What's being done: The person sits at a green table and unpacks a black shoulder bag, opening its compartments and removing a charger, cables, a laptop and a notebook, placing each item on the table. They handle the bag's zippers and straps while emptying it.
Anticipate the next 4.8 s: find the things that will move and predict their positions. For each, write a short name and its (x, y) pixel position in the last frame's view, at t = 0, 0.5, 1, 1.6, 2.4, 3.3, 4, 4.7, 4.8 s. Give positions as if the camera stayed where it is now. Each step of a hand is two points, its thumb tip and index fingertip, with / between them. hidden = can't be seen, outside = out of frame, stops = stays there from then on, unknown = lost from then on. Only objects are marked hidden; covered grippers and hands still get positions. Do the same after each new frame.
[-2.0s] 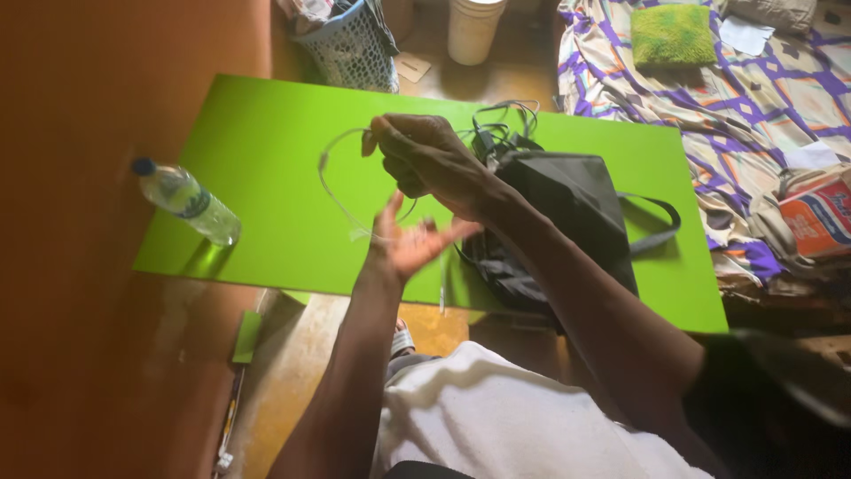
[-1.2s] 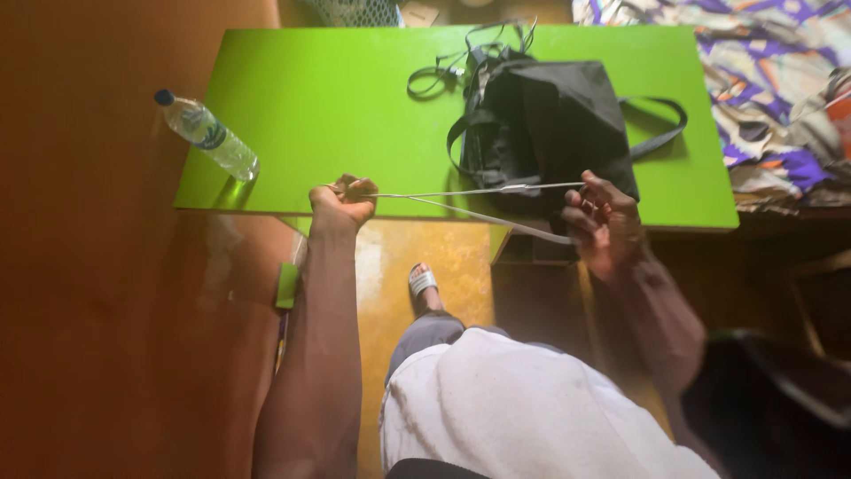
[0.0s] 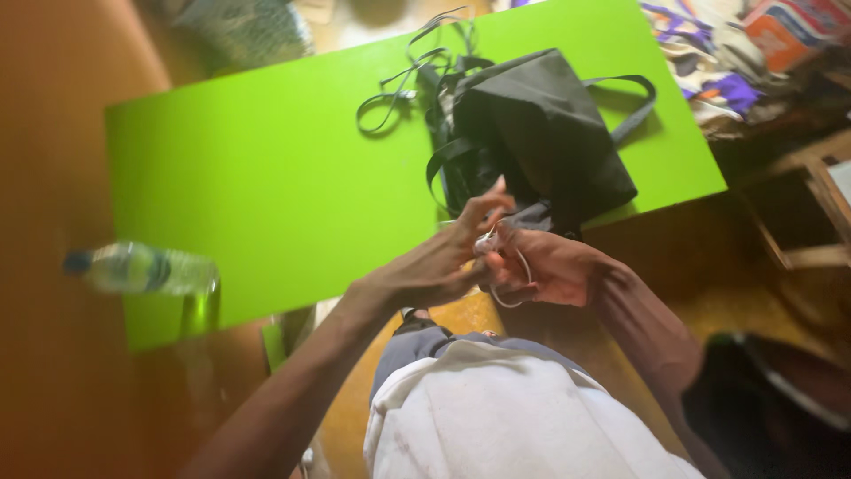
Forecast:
white earphone cable: (503, 258) (508, 204) (473, 196) (468, 197) hidden hidden (546, 157) stops
black shoulder bag: (535, 140) (535, 140) (535, 140) (533, 137) (523, 135) (547, 146) (583, 139) (570, 141) (570, 142)
left hand: (508, 256)/(510, 200) (480, 142)/(516, 168) (451, 191)/(453, 210) (441, 153)/(459, 169) (516, 121)/(504, 123) (517, 156)/(503, 165) (512, 182)/(524, 181) (501, 191)/(484, 182) (508, 186)/(490, 176)
right hand: (499, 224)/(492, 247) (505, 197)/(488, 211) (497, 172)/(518, 208) (508, 176)/(538, 115) (551, 162)/(553, 129) (527, 213)/(537, 149) (535, 223)/(557, 183) (515, 207)/(539, 167) (520, 213)/(538, 171)

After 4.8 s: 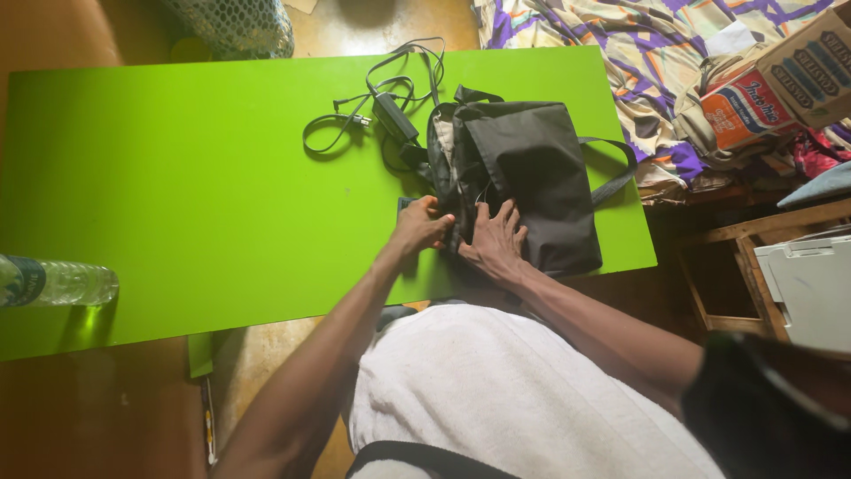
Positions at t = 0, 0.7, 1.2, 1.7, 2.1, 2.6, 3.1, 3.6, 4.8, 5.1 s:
black shoulder bag: (516, 186) (518, 174) (524, 150) (497, 171) (545, 155) (546, 166) (539, 169) (531, 166) (526, 168) (523, 166)
small black and blue device: (404, 205) (404, 205) (404, 205) (404, 205) (404, 205) (404, 205) (404, 205) (404, 205) (487, 238) hidden
left hand: (452, 216)/(438, 202) (475, 191)/(464, 207) (547, 198)/(524, 206) (444, 255)/(442, 248) (491, 186)/(471, 185) (478, 193)/(457, 208) (442, 201)/(433, 210) (415, 245)/(372, 225) (498, 207)/(475, 218) (493, 207)/(480, 229)
right hand: (459, 244)/(485, 207) (486, 231)/(487, 201) (539, 199)/(548, 177) (516, 226)/(521, 189) (559, 193)/(570, 159) (576, 222)/(601, 192) (594, 218)/(620, 175) (573, 209)/(601, 166) (560, 207)/(586, 160) (556, 205)/(584, 160)

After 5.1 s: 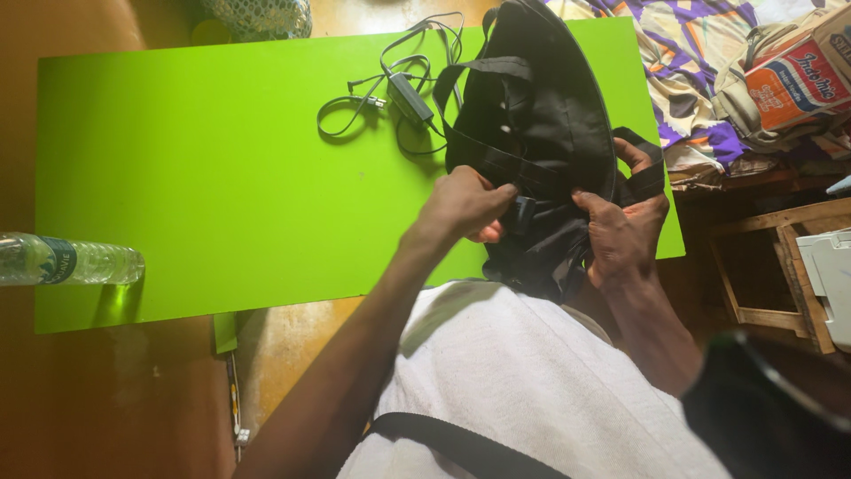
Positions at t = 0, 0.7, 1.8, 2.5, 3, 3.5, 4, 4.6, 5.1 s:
black shoulder bag: (539, 149) (547, 153) (467, 166) (471, 138) (445, 147) (460, 168) (475, 136) (505, 127) (500, 139)
left hand: (506, 192)/(492, 215) (480, 199)/(484, 193) (417, 208)/(441, 216) (425, 132)/(431, 126) (400, 139)/(410, 139) (428, 147)/(412, 135) (436, 127)/(445, 116) (465, 117)/(456, 96) (514, 196)/(473, 123)
right hand: (573, 192)/(606, 142) (585, 202)/(616, 150) (432, 300)/(435, 292) (541, 177)/(523, 91) (462, 178)/(472, 175) (344, 120)/(320, 92) (499, 216)/(491, 202) (516, 217)/(508, 198) (519, 199)/(511, 187)

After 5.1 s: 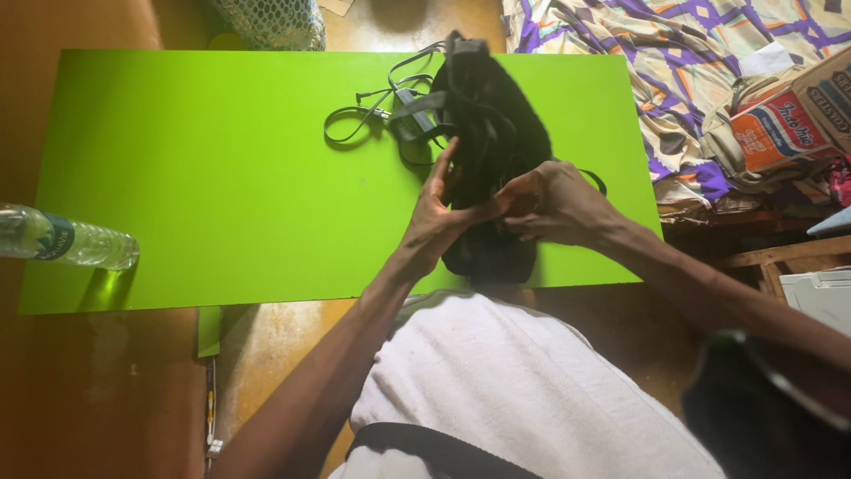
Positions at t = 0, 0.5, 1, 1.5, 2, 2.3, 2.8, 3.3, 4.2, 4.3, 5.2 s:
black shoulder bag: (489, 160) (486, 165) (477, 169) (461, 183) (462, 173) (454, 183) (458, 176) (468, 153) (564, 144) (575, 145) (537, 163)
left hand: (500, 217)/(463, 142) (493, 236)/(428, 141) (454, 241)/(418, 153) (424, 260)/(381, 216) (463, 228)/(452, 195) (379, 224)/(394, 243) (474, 260)/(392, 250) (456, 240)/(408, 201) (555, 253)/(563, 201) (556, 262)/(562, 207) (483, 231)/(482, 210)
right hand: (506, 223)/(498, 210) (487, 223)/(496, 213) (486, 217)/(475, 219) (453, 233)/(457, 233) (459, 238)/(469, 220) (454, 234)/(459, 226) (461, 225)/(463, 218) (471, 64)/(482, 65) (587, 156)/(587, 150) (601, 168)/(597, 162) (550, 171)/(563, 112)

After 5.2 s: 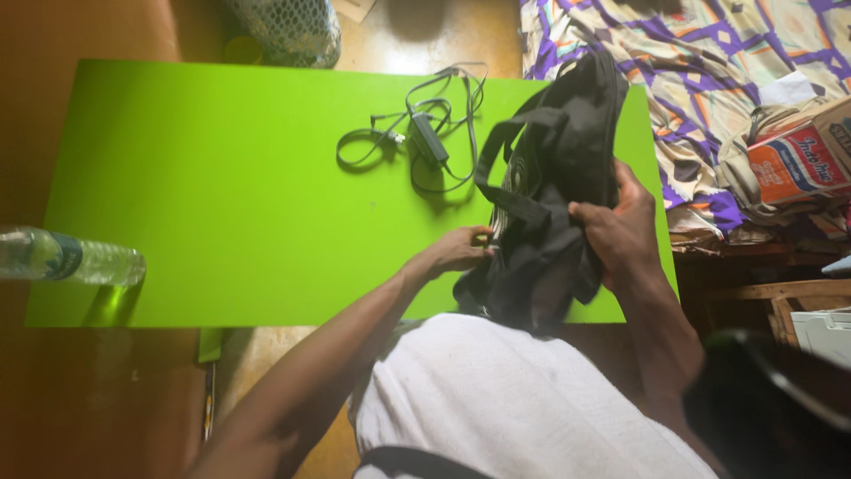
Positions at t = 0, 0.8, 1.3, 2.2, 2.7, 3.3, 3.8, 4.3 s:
black shoulder bag: (552, 193) (555, 208) (543, 200) (512, 211) (518, 201) (608, 180) (649, 193) (632, 206)
black laptop charger with cord: (428, 140) (438, 159) (353, 248) (294, 348) (352, 268) (380, 244) stops
left hand: (495, 253)/(494, 231) (435, 170)/(420, 158) (361, 248)/(346, 237) (312, 288)/(297, 271) (361, 215)/(347, 222) (505, 210)/(489, 188) (582, 257)/(610, 209) (549, 298)/(568, 281)
right hand: (566, 207)/(581, 150) (562, 222)/(600, 179) (551, 212)/(568, 160) (489, 213)/(483, 167) (521, 193)/(525, 129) (637, 183)/(660, 116) (696, 195)/(702, 150) (636, 280)/(641, 264)

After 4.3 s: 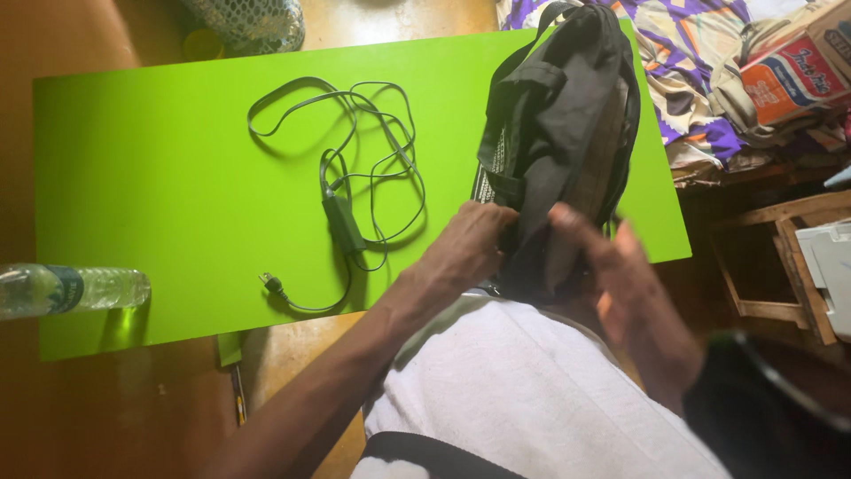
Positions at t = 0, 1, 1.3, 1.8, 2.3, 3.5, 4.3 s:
black shoulder bag: (558, 153) (534, 153) (524, 149) (544, 163) (539, 157) (509, 132) (500, 167)
left hand: (500, 246)/(514, 229) (550, 33)/(559, 21) (524, 20)/(525, 25) (575, 28)/(568, 29) (556, 8)/(545, 7) (442, 137)/(443, 146) (437, 204)/(433, 241)
right hand: (560, 218)/(575, 204) (533, 239)/(550, 200) (525, 219)/(568, 185) outside/(585, 11) (547, 10)/(583, 11) (558, 105)/(557, 128) (581, 77)/(586, 91)

